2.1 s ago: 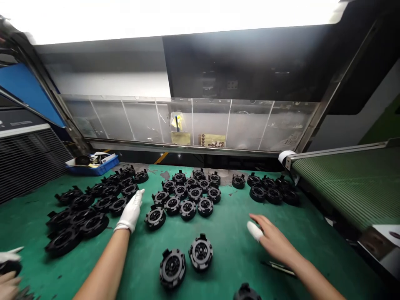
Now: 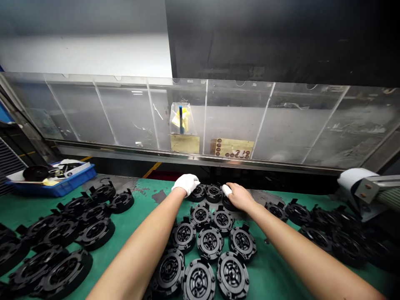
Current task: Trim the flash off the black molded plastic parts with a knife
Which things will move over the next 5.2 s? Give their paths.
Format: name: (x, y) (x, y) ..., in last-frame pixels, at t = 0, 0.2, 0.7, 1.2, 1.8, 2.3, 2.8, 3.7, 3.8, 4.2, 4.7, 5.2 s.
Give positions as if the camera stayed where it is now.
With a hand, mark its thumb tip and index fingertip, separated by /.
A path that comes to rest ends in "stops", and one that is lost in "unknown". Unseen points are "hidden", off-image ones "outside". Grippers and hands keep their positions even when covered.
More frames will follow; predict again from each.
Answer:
black round plastic part: (199, 281) (199, 281) (199, 281) (199, 281) (199, 281) (199, 281) (199, 281) (199, 281) (199, 281) (199, 281) (199, 286) (200, 290)
black round plastic part: (233, 275) (233, 275) (233, 275) (233, 275) (233, 275) (233, 275) (233, 275) (234, 273) (243, 264) (248, 249) stops
black round plastic part: (150, 250) (150, 250) (150, 250) (150, 250) (150, 250) (150, 250) (150, 250) (151, 250) (152, 250) (150, 252) (150, 250) (191, 239)
black round plastic part: (242, 242) (242, 242) (242, 242) (242, 242) (242, 242) (243, 240) (244, 220) stops
black round plastic part: (184, 236) (184, 236) (184, 236) (184, 236) (184, 236) (185, 234) (185, 233) (186, 208) stops
black round plastic part: hidden hidden (164, 220) (173, 198) (183, 189) stops
left hand: (200, 185)/(198, 182) (203, 186)/(202, 182) (181, 202)/(178, 200) (176, 190)/(174, 188) (188, 196)/(181, 198) (188, 226)/(183, 220) (189, 218)/(186, 221) (177, 232)/(172, 226) (180, 234)/(174, 228) (161, 243)/(159, 233) (164, 233)/(162, 230) (184, 220)/(180, 223)
right hand: (225, 191)/(225, 185) (220, 187)/(219, 182) (225, 186)/(224, 181) (238, 194)/(228, 186) (236, 206)/(227, 200) (245, 227)/(243, 229) (258, 212)/(249, 207) (254, 263)/(244, 258) (260, 255)/(252, 250) (263, 252)/(251, 243) outside outside

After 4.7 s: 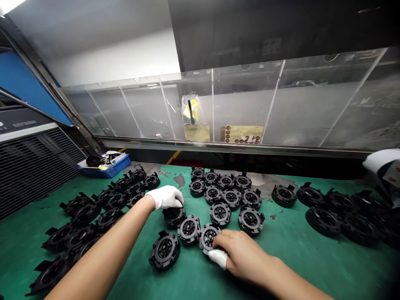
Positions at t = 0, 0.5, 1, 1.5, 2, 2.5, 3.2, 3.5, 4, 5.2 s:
black round plastic part: (165, 250) (165, 250) (165, 250) (165, 250) (165, 250) (165, 250) (163, 251) (161, 267) (200, 246) (211, 236)
black round plastic part: (210, 239) (211, 241) (212, 244) (214, 245) (213, 247) (213, 246) (210, 253) (189, 229) (190, 220) (190, 220)
black round plastic part: (189, 229) (189, 229) (189, 229) (189, 230) (188, 229) (190, 200) (195, 203) stops
black round plastic part: (174, 214) (208, 210) stops
left hand: (183, 203)/(181, 201) (197, 194)/(195, 197) (193, 204)/(195, 197) (193, 218)/(197, 209) (183, 221)/(179, 220) (185, 193)/(184, 195) (165, 242)/(164, 235) (159, 258)/(158, 250) (192, 240)/(187, 233) outside
right hand: (218, 255)/(215, 251) (221, 257)/(219, 256) (234, 254)/(228, 244) (235, 261)/(224, 244) (236, 269)/(224, 255) (246, 269)/(233, 249) (214, 280)/(212, 261) (181, 255)/(183, 239) (241, 281)/(238, 264) outside

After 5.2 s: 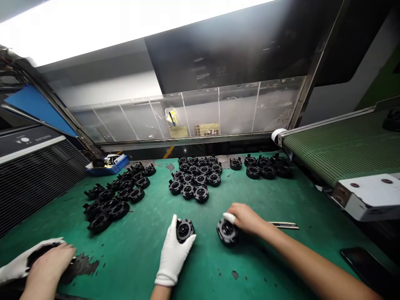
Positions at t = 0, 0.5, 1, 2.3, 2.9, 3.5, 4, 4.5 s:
black round plastic part: (227, 231) (229, 218) (261, 272) (240, 270) (227, 277) (228, 277) (219, 271) (224, 273)
white-handled trimming knife: (283, 225) (283, 225) (283, 225) (275, 255) (270, 266) (245, 271) (261, 242) (240, 265)
black round plastic part: (184, 230) (192, 230) (216, 187) (219, 193) stops
left hand: (191, 234)/(175, 216) (199, 235)/(185, 214) (225, 193)/(222, 181) (253, 288)/(232, 240) outside/(214, 245) (238, 294)/(219, 250) (212, 283)/(210, 247) (232, 283)/(213, 241)
right hand: (225, 216)/(227, 217) (228, 207)/(230, 204) (274, 249)/(265, 246) (296, 279)/(277, 256) (279, 279)/(270, 270) (259, 279)/(249, 268) (279, 254)/(266, 244) (252, 271)/(240, 261)

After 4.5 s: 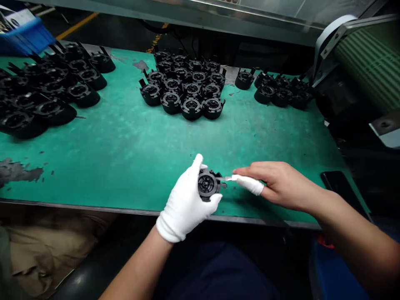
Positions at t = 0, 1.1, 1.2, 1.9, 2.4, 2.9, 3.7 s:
black round plastic part: (208, 184) (206, 187) (208, 192) (211, 189) (212, 188) (212, 193) (213, 189)
white-handled trimming knife: (233, 178) (255, 152) (261, 153) (228, 192) (229, 193) (226, 195) (227, 184)
left hand: (218, 192)/(202, 156) (211, 200)/(207, 161) (204, 203)/(208, 164) (225, 201)/(209, 166) (227, 202)/(208, 168) (228, 220)/(210, 160) (231, 206)/(208, 165)
right hand: (245, 183)/(231, 175) (269, 162)/(257, 152) (273, 160)/(259, 150) (251, 205)/(231, 187) (249, 211)/(233, 189) (238, 201)/(227, 192) (249, 192)/(234, 184)

